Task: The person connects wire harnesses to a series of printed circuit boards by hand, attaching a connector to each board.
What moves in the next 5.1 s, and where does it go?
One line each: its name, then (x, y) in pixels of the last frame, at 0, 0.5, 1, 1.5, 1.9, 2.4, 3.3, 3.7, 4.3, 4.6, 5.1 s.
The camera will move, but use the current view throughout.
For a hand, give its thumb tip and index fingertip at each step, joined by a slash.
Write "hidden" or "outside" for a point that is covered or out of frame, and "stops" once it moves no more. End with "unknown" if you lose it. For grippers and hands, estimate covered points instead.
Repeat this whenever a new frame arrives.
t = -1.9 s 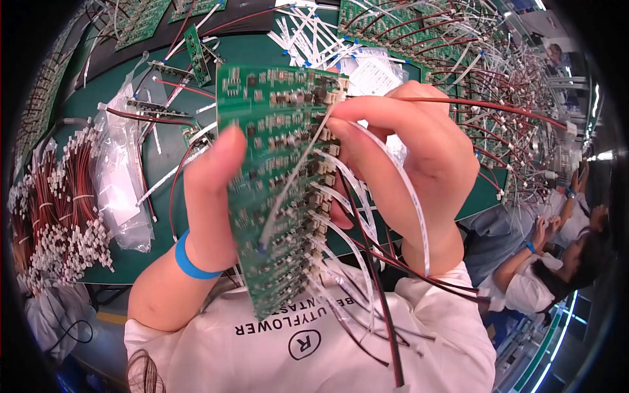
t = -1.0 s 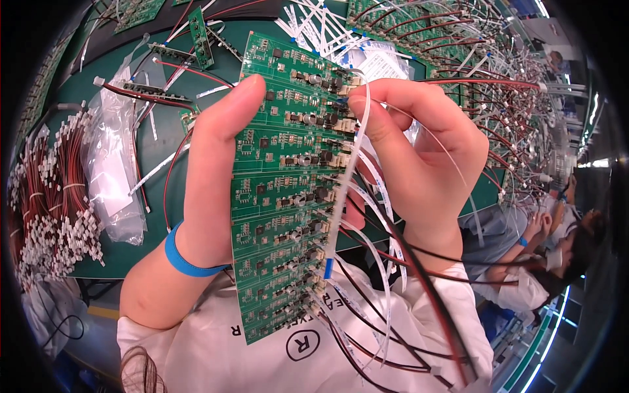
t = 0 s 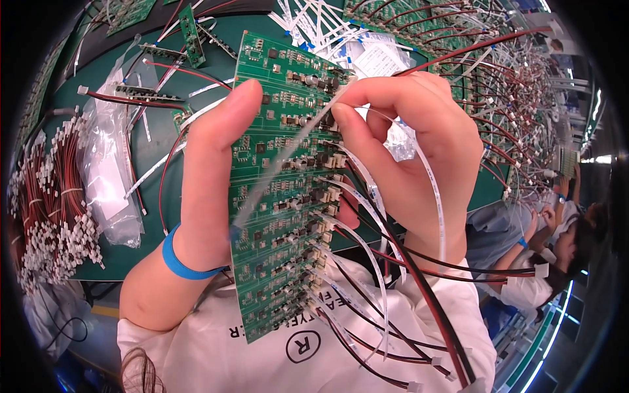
green circuit board panel with wires: (285, 187) (279, 176) (281, 170) (288, 172) (287, 180) (289, 184) (273, 181) (271, 175) (276, 181) stops
white ribbon cable with blue tips: (425, 162) (439, 156) (439, 158) (426, 174) (426, 174) (404, 181) (411, 165) (399, 176) (404, 190) (417, 184) (395, 178)
white ribbon cable with blue tips: (287, 149) (314, 163) (320, 169) (292, 154) (291, 156) (278, 149) (284, 160) (350, 173) (335, 182) (310, 187) (297, 174)
left hand: (251, 83)/(335, 82) (220, 98)/(319, 81) (205, 109)/(326, 97) (206, 99)/(336, 108) (195, 80)/(328, 102) (213, 81)/(331, 116) (182, 90)/(310, 107) (161, 102)/(294, 106) (159, 136)/(298, 114) (175, 135)/(306, 107) (220, 109)/(321, 99)
right hand: (348, 112)/(349, 102) (358, 111)/(360, 100) (362, 113)/(363, 103) (352, 115)/(358, 104) (351, 114)/(357, 106) (340, 110)/(343, 106) (338, 113)/(344, 99) (353, 128)/(362, 113) (347, 132)/(356, 119) (347, 127)/(356, 115) (329, 121)/(343, 103)

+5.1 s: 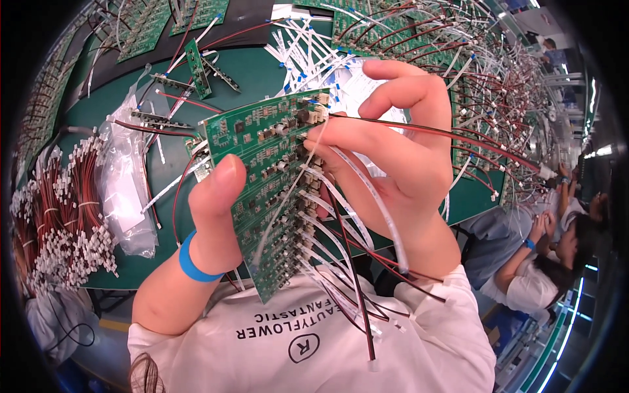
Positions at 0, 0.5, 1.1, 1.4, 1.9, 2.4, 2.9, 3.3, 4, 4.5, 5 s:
green circuit board panel with wires: (271, 196) (274, 200) (270, 218) (284, 227) (278, 221) (286, 227) (276, 214) (271, 212) (289, 219) (262, 201) (248, 195)
white ribbon cable with blue tips: (374, 192) (390, 161) (347, 237) (362, 233) (363, 224) (367, 223) (363, 224) (354, 214) (378, 227) (343, 225) (311, 224)
white ribbon cable with blue tips: (290, 192) (318, 206) (357, 227) (376, 231) (349, 204) (423, 195) (418, 193) (404, 186) (425, 154) (440, 131) (447, 131)
left hand: (228, 146)/(311, 127) (222, 138)/(325, 93) (220, 223)/(344, 120) (223, 161)/(353, 146) (244, 125)/(334, 145) (252, 119)/(340, 146) (250, 114)/(337, 141) (247, 109)/(332, 138) (272, 116)/(338, 146) (185, 182)/(314, 127) (149, 115)/(318, 104)
right hand: (317, 146)/(324, 132) (480, 232)/(465, 204) (376, 158)/(384, 137) (371, 160)/(368, 137) (353, 141)/(349, 123) (347, 144)/(354, 134) (346, 133)/(355, 125) (344, 128)/(352, 123) (355, 124)/(361, 122) (372, 114)/(375, 114) (367, 134)/(368, 112)

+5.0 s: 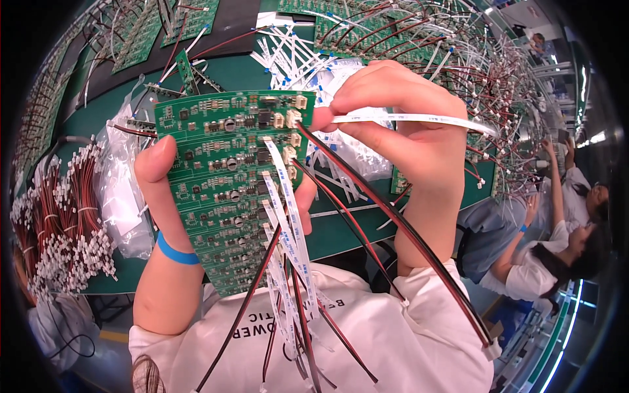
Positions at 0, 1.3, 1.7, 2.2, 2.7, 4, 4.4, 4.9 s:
green circuit board panel with wires: (234, 187) (256, 195) (263, 196) (263, 196) (273, 197) (230, 228) (222, 286) (220, 321)
white ribbon cable with blue tips: (293, 211) (343, 210) (346, 211) (349, 209) (355, 204) hidden hidden hidden
white ribbon cable with blue tips: (418, 118) (385, 183) (415, 184) (400, 181) (400, 170) (327, 211) (310, 291) (324, 343)
left hand: (146, 116)/(297, 104) (201, 226)/(278, 150) (216, 239)/(282, 159) (227, 241)/(286, 152) (254, 245)/(300, 146) (158, 161)/(233, 119) (130, 235)/(223, 171) (118, 295)/(198, 230)
right hand: (342, 127)/(340, 106) (328, 135)/(342, 121) (334, 142)/(346, 127) (334, 146)/(347, 126) (337, 143)/(350, 130) (299, 143)/(303, 141) (273, 223)/(283, 233) (240, 330)/(254, 345)

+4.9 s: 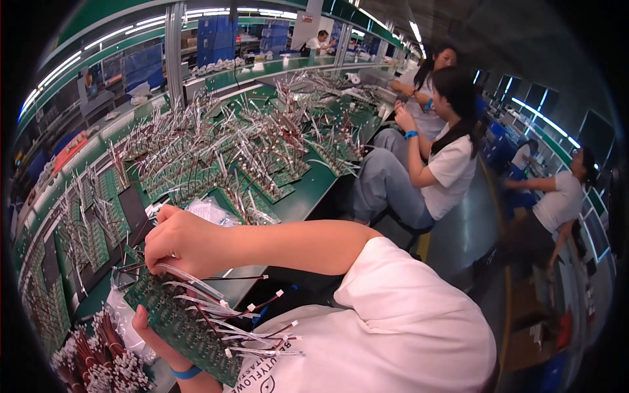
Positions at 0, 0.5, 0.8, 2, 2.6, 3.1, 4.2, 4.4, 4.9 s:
green circuit board panel with wires: (183, 324) (192, 326) (130, 330) (170, 278) (179, 277) (189, 278) stops
white ribbon cable with blue tips: (201, 285) hidden hidden (188, 244) (182, 256) (188, 258) (178, 261) stops
left hand: (132, 306)/(153, 276) (118, 306)/(127, 261) (62, 321)/(69, 247) (225, 318)/(135, 224) (229, 311)/(149, 234) (228, 309)/(165, 239) (220, 311)/(173, 249) (220, 311)/(175, 249) (215, 306)/(178, 247)
right hand: (161, 276)/(163, 275) (133, 245)/(121, 243) (378, 150)/(335, 193) (202, 251)/(185, 238) (191, 258)/(186, 253) (193, 253)/(188, 250) (185, 258)/(183, 252) stops

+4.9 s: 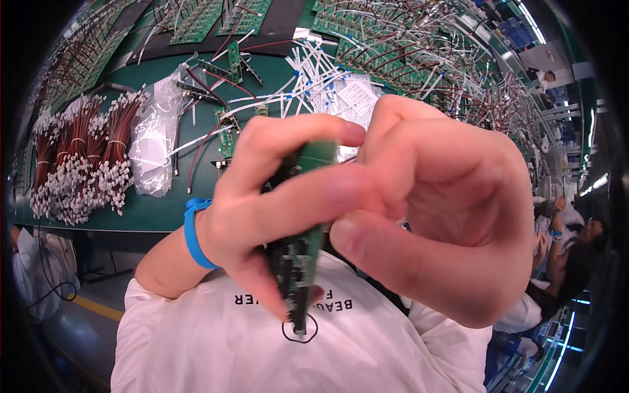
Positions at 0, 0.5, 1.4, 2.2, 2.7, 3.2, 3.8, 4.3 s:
green circuit board panel with wires: (297, 248) (287, 236) (288, 221) (289, 219) (287, 215) (265, 221) (286, 220) (264, 179)
white ribbon cable with blue tips: (330, 220) (324, 211) (326, 213) hidden hidden (319, 200) (319, 198) hidden
left hand: (304, 316)/(354, 182) (294, 332)/(332, 152) (284, 307)/(329, 141) (293, 294)/(342, 145) (298, 289)/(344, 123) (280, 302)/(316, 118) (292, 295)/(320, 110) (267, 217)/(281, 71)
right hand: (352, 230)/(374, 227) (348, 229)/(349, 221) (363, 220)/(351, 201) (331, 203)/(340, 198) (328, 202)/(334, 190) (341, 213)/(337, 193) (338, 212)/(334, 194) (313, 150)/(314, 149)

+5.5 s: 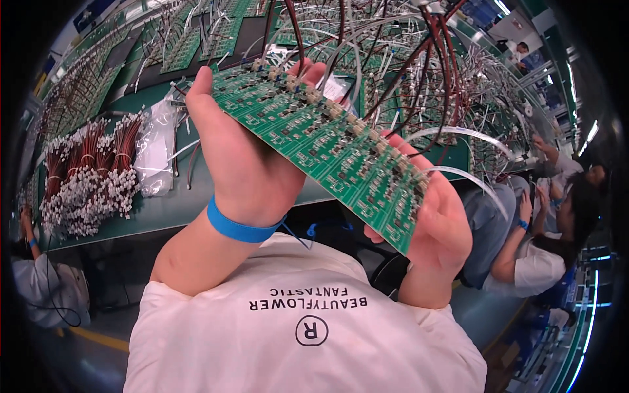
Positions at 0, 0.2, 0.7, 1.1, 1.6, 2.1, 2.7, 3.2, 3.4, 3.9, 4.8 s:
green circuit board panel with wires: (324, 147) (327, 153) (330, 124) (441, 108) (498, 138) (524, 201) (542, 195) (527, 171) (513, 170) (504, 164) (508, 160)
left hand: (212, 74)/(292, 59) (217, 79)/(304, 63) (247, 81)/(312, 80) (199, 186)/(203, 172) (231, 261)/(273, 243) (245, 361)/(353, 298) (276, 119)/(369, 130) (227, 91)/(306, 93) (220, 95)/(293, 93) (230, 90)/(294, 90) (216, 84)/(292, 80)
right hand: (427, 203)/(385, 141) (435, 213)/(395, 147) (426, 172)/(386, 129) (477, 186)/(453, 145) (507, 225)/(499, 187) (513, 254)/(517, 232) (536, 228)/(538, 215) (528, 181)/(527, 178) (518, 184)/(515, 180) (508, 175)/(508, 171) (517, 178)/(515, 173)

